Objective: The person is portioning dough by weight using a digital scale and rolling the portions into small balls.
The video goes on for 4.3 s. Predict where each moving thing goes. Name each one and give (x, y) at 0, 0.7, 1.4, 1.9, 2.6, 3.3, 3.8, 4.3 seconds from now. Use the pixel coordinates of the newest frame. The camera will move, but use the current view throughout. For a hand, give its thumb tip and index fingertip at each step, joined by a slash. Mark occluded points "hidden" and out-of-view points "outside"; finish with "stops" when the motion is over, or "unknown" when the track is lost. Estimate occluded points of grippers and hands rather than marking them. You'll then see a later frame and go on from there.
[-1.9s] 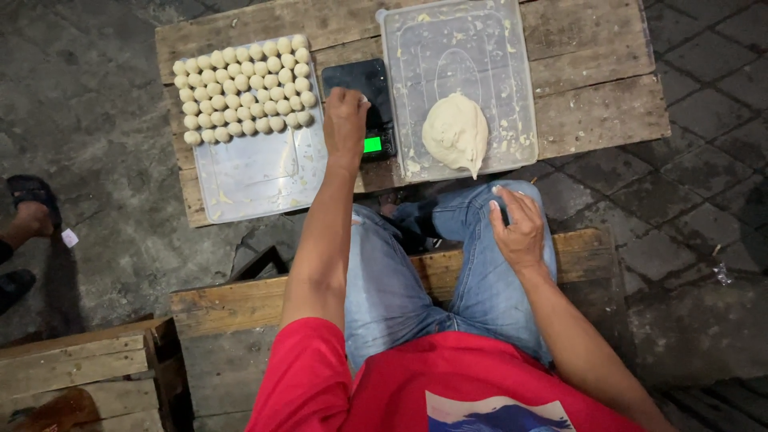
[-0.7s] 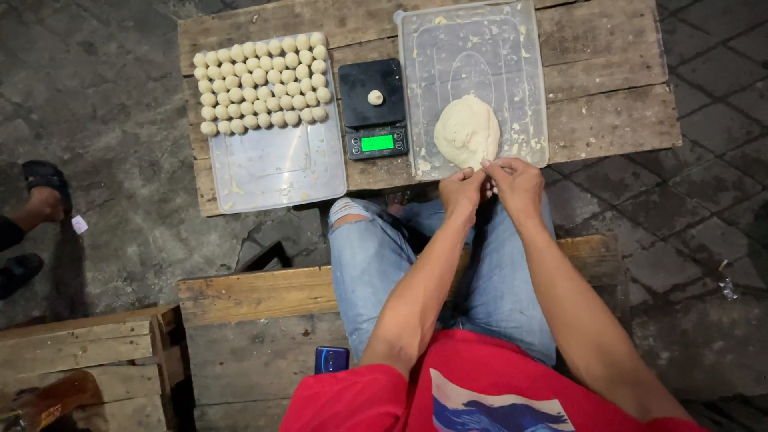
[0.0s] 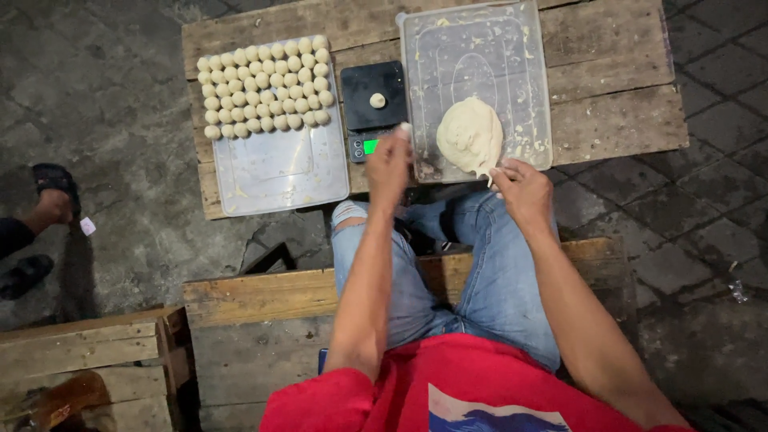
small dough ball: (378, 101) (380, 101) (375, 101) (375, 101) (375, 101) (372, 101) (445, 276) (449, 290)
left hand: (406, 133)/(410, 142) (374, 101)/(374, 101) (378, 147)/(375, 156) (454, 233)/(453, 234) (400, 176)/(400, 174) (378, 102)/(370, 97) (443, 273)/(444, 272) (440, 283)/(442, 278)
right hand: (493, 172)/(506, 163) (523, 189)/(519, 181) (521, 188)/(517, 180) (518, 190)/(515, 183) (517, 186)/(515, 181) (513, 191)/(512, 182) (453, 280)/(449, 268) (462, 292)/(463, 285)

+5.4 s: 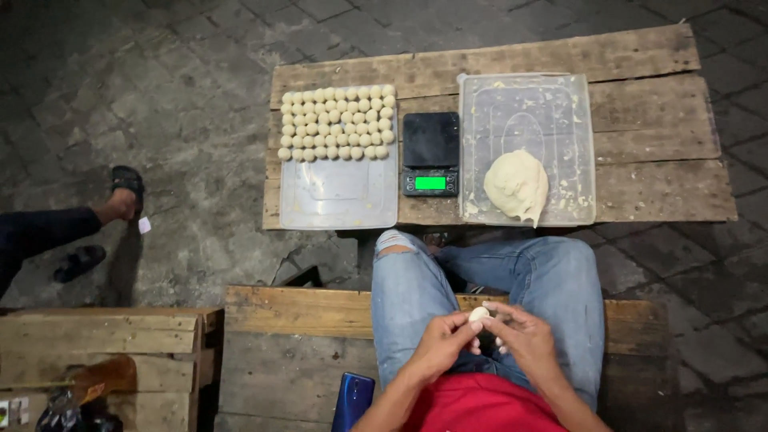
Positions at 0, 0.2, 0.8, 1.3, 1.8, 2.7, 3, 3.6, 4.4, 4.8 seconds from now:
small dough ball: (479, 316) (477, 310) (476, 310) hidden hidden hidden hidden (395, 157) (395, 149) (393, 150)
left hand: (480, 322)/(489, 317) (474, 312)/(483, 321) (465, 315)/(455, 272) (462, 287)/(485, 273) (431, 268)/(487, 258) (431, 258)/(460, 239) (462, 272)/(474, 268) (406, 159)/(398, 149) (404, 155)/(394, 132) (494, 221)/(493, 217)
right hand: (486, 320)/(488, 304) (485, 317)/(487, 306) (481, 321)/(479, 302) (464, 312)/(461, 275) (454, 309)/(448, 260) (430, 292)/(420, 252) (439, 287)/(438, 245) (544, 252)/(553, 231) (550, 248)/(552, 232) (551, 232)/(558, 232)

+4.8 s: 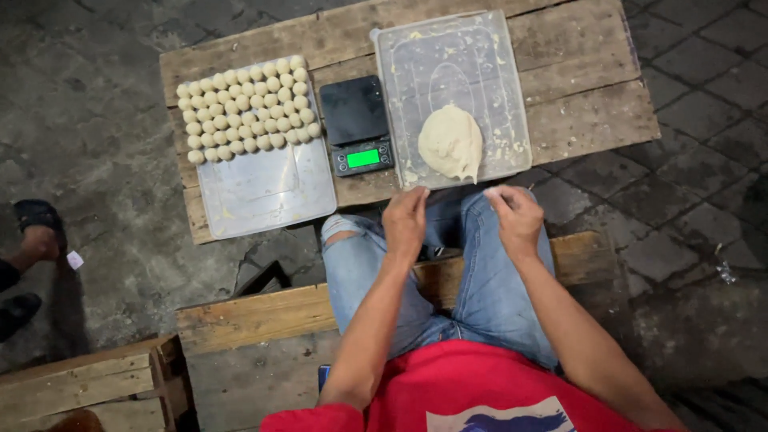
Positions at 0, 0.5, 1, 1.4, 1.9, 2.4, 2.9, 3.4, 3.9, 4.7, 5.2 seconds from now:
small dough ball: hidden hidden hidden (481, 199) (458, 222) (431, 285) (447, 293) (436, 290) (433, 280) (337, 110) (345, 105)
left hand: (427, 193)/(426, 190) (453, 175)/(469, 147) (463, 174)/(480, 151) (456, 173)/(479, 148) (463, 243)/(457, 216) (442, 294)/(432, 269) (447, 299)/(440, 282) (434, 294)/(429, 273) (432, 281)/(427, 270) (342, 158)/(333, 150) (347, 134)/(352, 118)
right hand: (487, 192)/(493, 190) (468, 186)/(491, 161) (473, 172)/(480, 163) (478, 205)/(482, 186) (488, 218)/(454, 222) (449, 293)/(446, 273) (455, 297)/(452, 280) (447, 292)/(440, 280) (451, 278)/(451, 269) (469, 258)/(468, 253) (466, 259)/(464, 254)

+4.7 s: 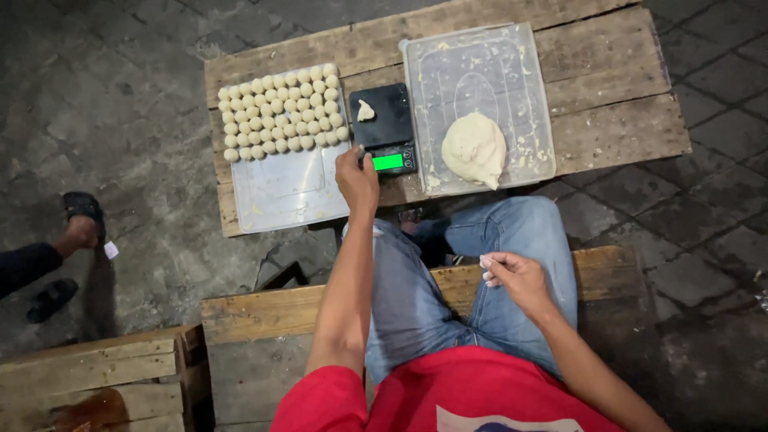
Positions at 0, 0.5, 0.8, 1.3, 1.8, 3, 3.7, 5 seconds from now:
small dough ball: (365, 112) (372, 108) (379, 116) (376, 121) (376, 121) (376, 121) (376, 121) (380, 116)
left hand: (367, 158)/(359, 150) (373, 136)/(378, 121) (376, 133)/(376, 113) (448, 249)/(451, 237) (440, 244)/(444, 236) (437, 255)/(437, 247) (447, 250)/(444, 239) (375, 115)/(374, 112)
right hand: (487, 261)/(486, 257) (484, 262)/(482, 257) (485, 260)/(483, 254) (483, 193)/(500, 185) (491, 186)/(498, 183) (490, 190)/(496, 185) (495, 206)/(491, 198) (474, 212)/(461, 222)

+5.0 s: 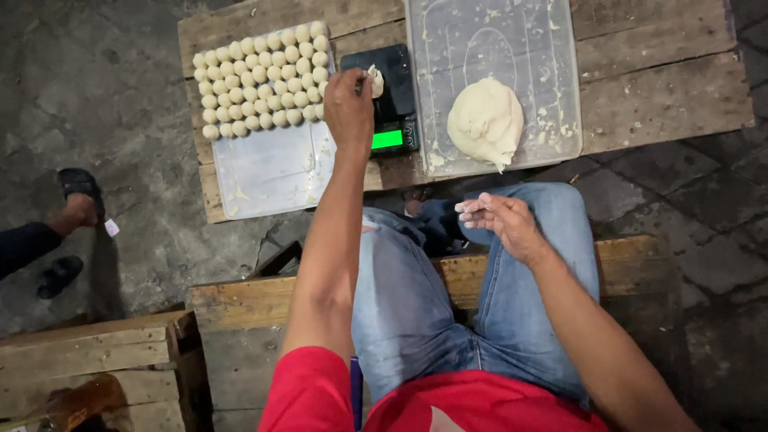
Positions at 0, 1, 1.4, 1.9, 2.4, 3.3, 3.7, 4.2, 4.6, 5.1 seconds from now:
small dough ball: (374, 82) (373, 83) (373, 83) (373, 83) (373, 83) (399, 106) (457, 238) (456, 230) (464, 225) (448, 244)
left hand: (366, 81)/(365, 77) (516, 239)/(493, 243) (469, 230)/(459, 241) (462, 238)/(459, 239) (462, 237)/(459, 239) (401, 108)/(394, 96) (444, 238)/(446, 233) (446, 233)/(450, 228) (455, 234)/(464, 237) (441, 242)/(439, 227)
right hand: (482, 198)/(467, 208) (478, 191)/(468, 199) (472, 199)/(471, 200) (464, 202)/(469, 202) (465, 201)/(469, 202) (472, 198)/(467, 189) (454, 243)/(451, 229) (463, 235)/(462, 226) (460, 231)/(469, 218) (442, 261)/(454, 212)

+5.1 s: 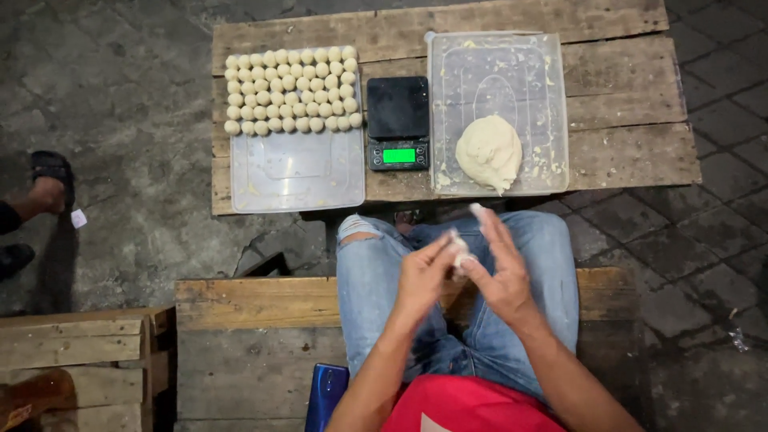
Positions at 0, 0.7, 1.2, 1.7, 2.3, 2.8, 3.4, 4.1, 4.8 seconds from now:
small dough ball: (458, 251) hidden hidden hidden hidden (409, 242) (249, 156) (234, 140) (245, 134)
left hand: (457, 246)/(454, 233) (379, 235)/(426, 199) (413, 257)/(455, 233) (390, 299)/(393, 249) (431, 243)/(447, 230) (417, 245)/(418, 223) (257, 162)/(238, 154) (245, 145)/(229, 144) (411, 192)/(402, 173)
right hand: (465, 257)/(479, 214) (413, 328)/(404, 276) (431, 280)/(421, 223) (432, 275)/(421, 219) (411, 307)/(394, 251) (495, 224)/(494, 194) (475, 234)/(469, 221) (469, 235)/(465, 228) (495, 209)/(513, 193)

